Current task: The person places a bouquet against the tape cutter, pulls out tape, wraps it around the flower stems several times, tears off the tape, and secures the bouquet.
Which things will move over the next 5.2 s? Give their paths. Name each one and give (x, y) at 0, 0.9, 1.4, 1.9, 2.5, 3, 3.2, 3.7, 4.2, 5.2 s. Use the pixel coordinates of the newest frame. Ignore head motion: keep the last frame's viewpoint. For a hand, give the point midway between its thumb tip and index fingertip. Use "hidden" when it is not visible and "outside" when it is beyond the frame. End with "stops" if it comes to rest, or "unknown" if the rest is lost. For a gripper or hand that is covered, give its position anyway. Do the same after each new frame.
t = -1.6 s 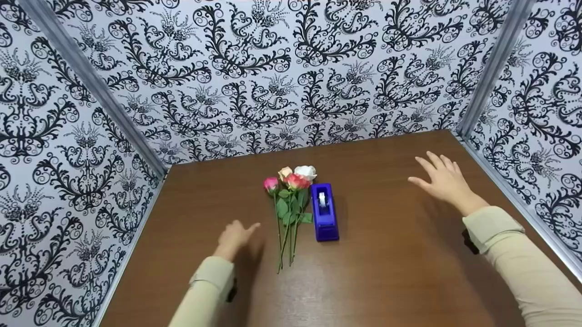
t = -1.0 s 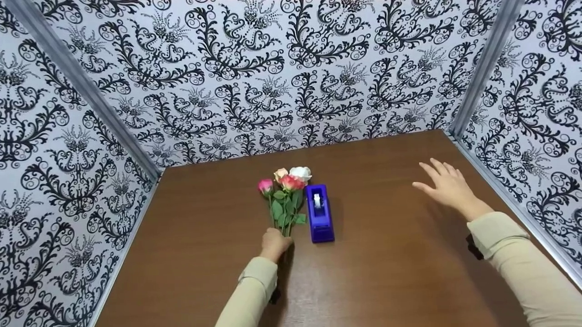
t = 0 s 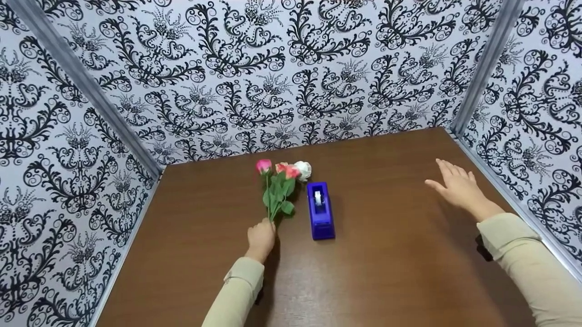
bouquet of roses: (280, 192) (361, 190) (391, 252) (388, 255) (385, 255) (386, 250) stops
left hand: (273, 228) (315, 227) (336, 261) (334, 259) (330, 259) (315, 222) (317, 220) (319, 225) stops
right hand: (433, 171) (455, 163) (459, 162) (456, 161) (439, 165) (373, 180) (345, 197) (329, 224) (328, 220) (333, 251)

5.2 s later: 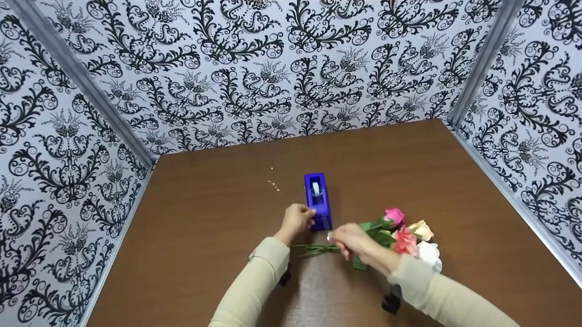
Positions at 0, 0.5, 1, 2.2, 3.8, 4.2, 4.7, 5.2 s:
bouquet of roses: (386, 240) (386, 240) (386, 240) (385, 241) (383, 230) (386, 228) stops
strip of clear tape: (326, 231) (330, 242) hidden hidden (327, 226) (329, 230) (328, 226) (327, 225)
left hand: (317, 217) (316, 217) (317, 217) (325, 253) (329, 252) stops
right hand: (331, 242) (334, 267) (339, 249) (337, 251) (336, 261) (340, 239) stops

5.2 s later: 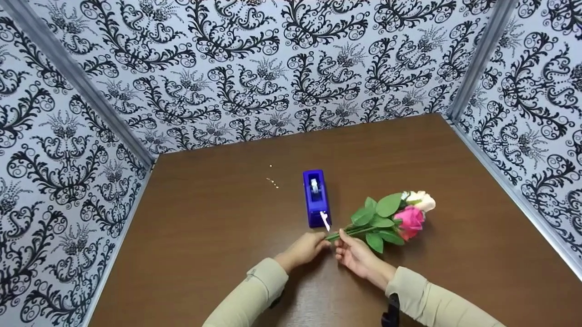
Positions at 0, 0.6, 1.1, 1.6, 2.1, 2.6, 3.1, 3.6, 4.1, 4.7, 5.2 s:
bouquet of roses: (382, 221) (378, 217) (375, 218) (377, 220) (375, 215) (375, 210) (385, 223) (385, 220) (383, 214) (383, 222) (380, 213)
left hand: (331, 247) (334, 240) (332, 243) (331, 245) (329, 245) (330, 247) (330, 241) (329, 235) (323, 238) (325, 233) (321, 236)
right hand: (340, 236) (343, 235) (341, 235) (339, 234) (339, 233) (339, 231) (344, 230) (341, 226) (342, 225) stops

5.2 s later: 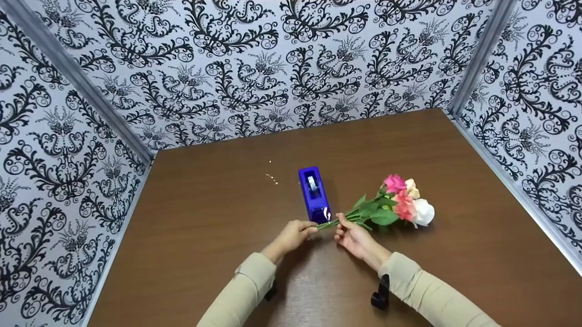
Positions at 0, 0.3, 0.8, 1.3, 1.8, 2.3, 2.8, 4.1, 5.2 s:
bouquet of roses: (380, 209) (379, 209) (376, 205) (375, 204) (374, 198) (372, 195) (372, 193) (375, 198) (375, 192)
left hand: (321, 232) (320, 231) (318, 223) (319, 229) (320, 223) (312, 228) (316, 225) (313, 220) (316, 211)
right hand: (340, 217) (338, 217) (336, 217) (337, 215) (336, 214) (336, 213) (335, 210) (328, 213) (328, 216)

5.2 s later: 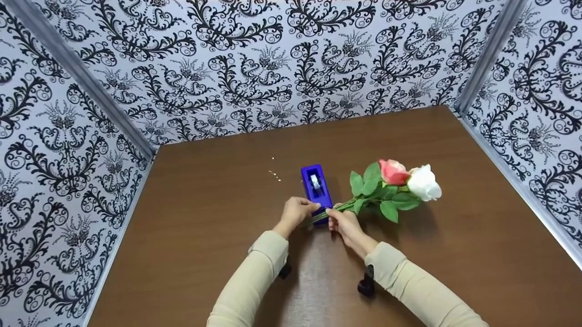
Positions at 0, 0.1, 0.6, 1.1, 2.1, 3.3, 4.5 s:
bouquet of roses: (379, 191) (378, 197) (379, 199) (379, 192) (359, 174) (309, 174) (256, 193)
left hand: (319, 209) (320, 211) (315, 210) (336, 238) (336, 236) (315, 211) (260, 223)
right hand: (331, 215) (332, 219) (337, 221) (340, 224) (326, 226) (330, 227) (423, 191)

